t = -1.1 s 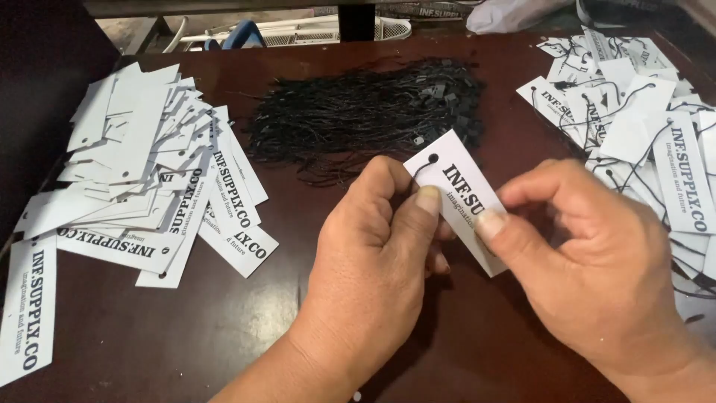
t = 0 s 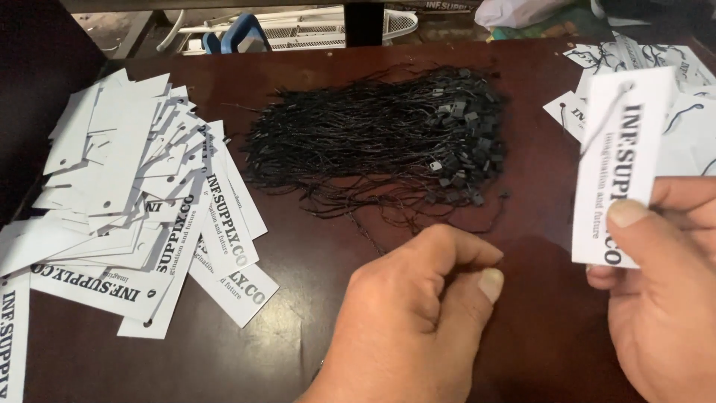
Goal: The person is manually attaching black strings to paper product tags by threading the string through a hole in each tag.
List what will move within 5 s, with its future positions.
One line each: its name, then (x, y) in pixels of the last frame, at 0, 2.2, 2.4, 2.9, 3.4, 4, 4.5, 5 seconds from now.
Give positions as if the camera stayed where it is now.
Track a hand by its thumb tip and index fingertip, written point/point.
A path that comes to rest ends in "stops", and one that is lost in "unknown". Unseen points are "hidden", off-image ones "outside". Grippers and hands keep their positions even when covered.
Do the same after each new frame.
white paper tag with black string: (621, 168) outside outside outside stops
left hand: (487, 276)/(493, 271) (525, 321)/(525, 296) (525, 320)/(522, 294) (520, 320)/(520, 296) (461, 258)/(474, 243) (408, 240)/(402, 226) (392, 229)/(376, 204) (404, 237)/(395, 209)
right hand: (627, 208)/(641, 193) outside outside outside (703, 240)/outside (495, 246)/(473, 216) (468, 266)/(454, 220) (465, 267)/(458, 251)

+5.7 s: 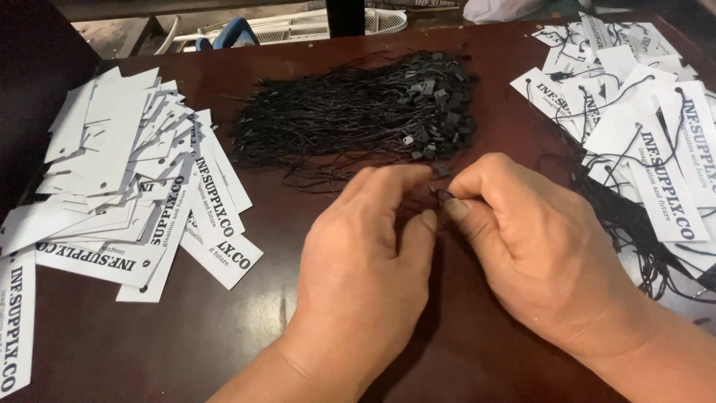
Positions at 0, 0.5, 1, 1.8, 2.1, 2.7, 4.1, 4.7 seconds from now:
white INF.SUPPLY.CO paper tag: (116, 141) (116, 141) (116, 141) (116, 141) (116, 141) (116, 141) (101, 130) (420, 200)
black string with plastic lock: (434, 198) (438, 191) (433, 203) (468, 139) (462, 126) (444, 234) (421, 214) (440, 224)
left hand: (420, 218)/(427, 186) (408, 189)/(404, 217) (413, 196)/(412, 221) (350, 149)/(351, 170) (285, 138)/(297, 156) (420, 222)/(441, 191) (98, 169)/(96, 182) (358, 216)/(382, 203)
right hand: (454, 201)/(462, 204) (469, 194)/(467, 176) (451, 195)/(450, 203) (565, 134)/(556, 132) (606, 128)/(594, 119) (443, 242)/(445, 207) (460, 218)/(459, 229) (458, 215)/(456, 213)

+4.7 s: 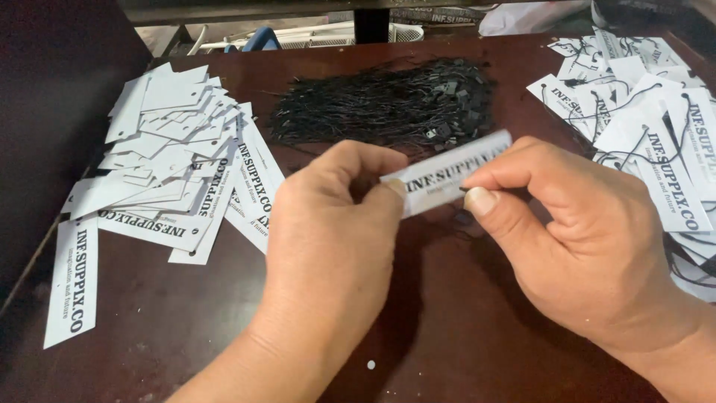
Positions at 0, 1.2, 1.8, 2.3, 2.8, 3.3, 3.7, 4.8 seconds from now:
white INF.SUPPLY.CO paper tag: (445, 175) (480, 205) (510, 246) (492, 198) (573, 181) (611, 190) (632, 161) (617, 159)
black string with plastic lock: (462, 197) (476, 180) (486, 218) (504, 182) (522, 145) (510, 160) (570, 118) (551, 131)
left hand: (390, 189)/(410, 180) (464, 181)/(477, 174) (469, 182)/(470, 202) (451, 159)/(452, 180) (426, 185)/(418, 205) (395, 179)/(395, 202) (419, 194)/(414, 208) (486, 178)/(495, 195)
right hand: (478, 188)/(477, 187) (482, 185)/(486, 190) (484, 191)/(474, 213) (485, 212)/(468, 193) (590, 166)/(592, 146) (623, 175)/(622, 160) (637, 177)/(645, 153) (640, 168)/(652, 149)

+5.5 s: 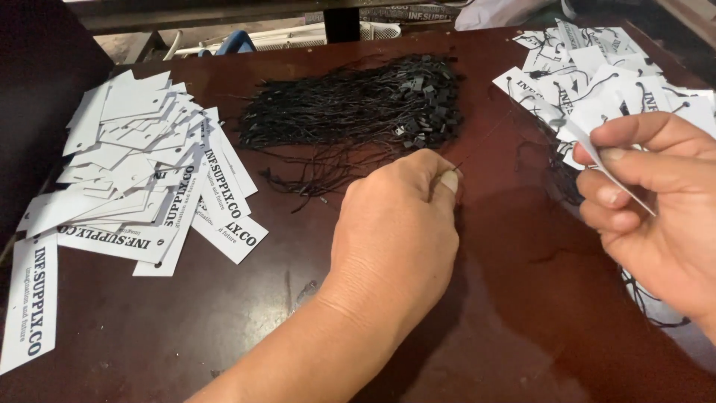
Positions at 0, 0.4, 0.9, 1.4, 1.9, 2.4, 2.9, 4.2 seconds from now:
white INF.SUPPLY.CO paper tag: (602, 165) (592, 159) (616, 141) (621, 136) (614, 137) (606, 137) stops
black string with plastic lock: (518, 128) (511, 136) (522, 141) (568, 98) hidden hidden hidden hidden
black string with plastic lock: (419, 223) (419, 223) (419, 223) (419, 223) (419, 223) (419, 223) (419, 223) (388, 224)
left hand: (444, 178)/(458, 198) (452, 187)/(460, 210) (458, 202)/(470, 217) (451, 195)/(460, 188) (294, 171)/(310, 167) (308, 182)/(324, 185) (315, 184)/(327, 189) (318, 187)/(330, 192)
right hand: (600, 158)/(605, 143) (589, 177)/(591, 153) (656, 153)/(641, 129) (648, 145)/(641, 119) (531, 132)/(514, 117) (447, 212)/(429, 201) (437, 219)/(445, 216) (456, 215)/(444, 219)

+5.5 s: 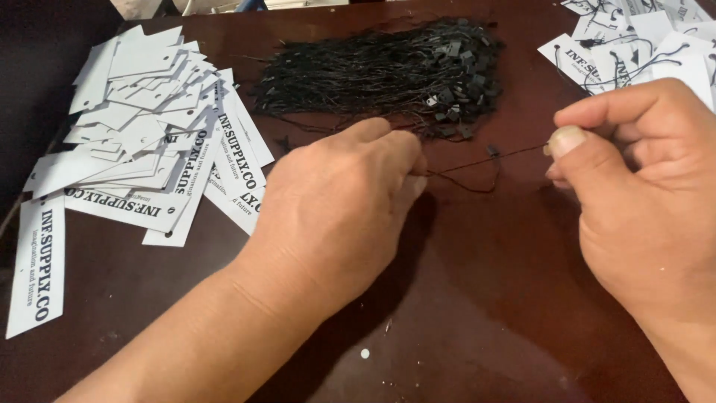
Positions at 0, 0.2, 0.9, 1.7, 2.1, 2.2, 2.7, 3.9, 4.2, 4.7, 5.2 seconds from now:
black string with plastic lock: (492, 158) (471, 140) (448, 137) (393, 171) (402, 182) (403, 182) (404, 169) (408, 165) stops
left hand: (411, 172)/(397, 190) (342, 148)/(331, 160) (324, 152)/(339, 141) (386, 161)/(393, 115) (392, 169)/(403, 116) (394, 171)/(404, 120) (352, 141)/(360, 115) (174, 96)/(150, 85) (167, 102)/(150, 93) (167, 102)/(157, 87) (177, 101)/(158, 78)
right hand: (561, 132)/(567, 118) (581, 128)/(577, 110) (568, 142)/(546, 126) (409, 174)/(394, 162) (400, 186)/(407, 184) (404, 185)/(409, 188) (414, 177)/(418, 185) (418, 171)/(421, 183) (421, 171)/(423, 182) stops

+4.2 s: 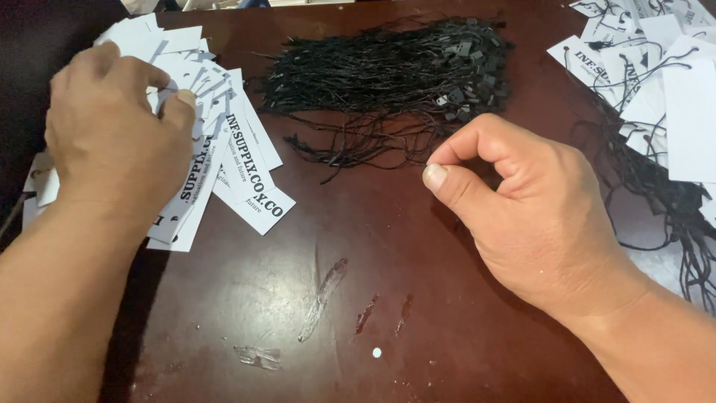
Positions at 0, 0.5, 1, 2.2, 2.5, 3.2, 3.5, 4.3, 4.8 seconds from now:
black string with plastic lock: (426, 163) (427, 163) (428, 162) (428, 165) (429, 164) (431, 160) (449, 147) hidden hidden
white INF.SUPPLY.CO paper tag: hidden hidden hidden (176, 72) (247, 89) (393, 178) (389, 179) (414, 117) (395, 148)
left hand: (179, 97)/(161, 88) (179, 98)/(169, 82) (190, 97)/(170, 73) (139, 76)/(148, 72) (203, 85)/(226, 59) (372, 172)/(385, 170) (287, 43)/(320, 77) (388, 118)/(374, 94) (370, 115)/(379, 127)
right hand: (438, 173)/(440, 184) (440, 171)/(441, 181) (441, 171)/(444, 180) (441, 171)/(444, 180) (439, 171)/(445, 179) (436, 171)/(438, 172) (455, 151)/(459, 158) (450, 168)/(454, 177) (442, 202)/(445, 216)

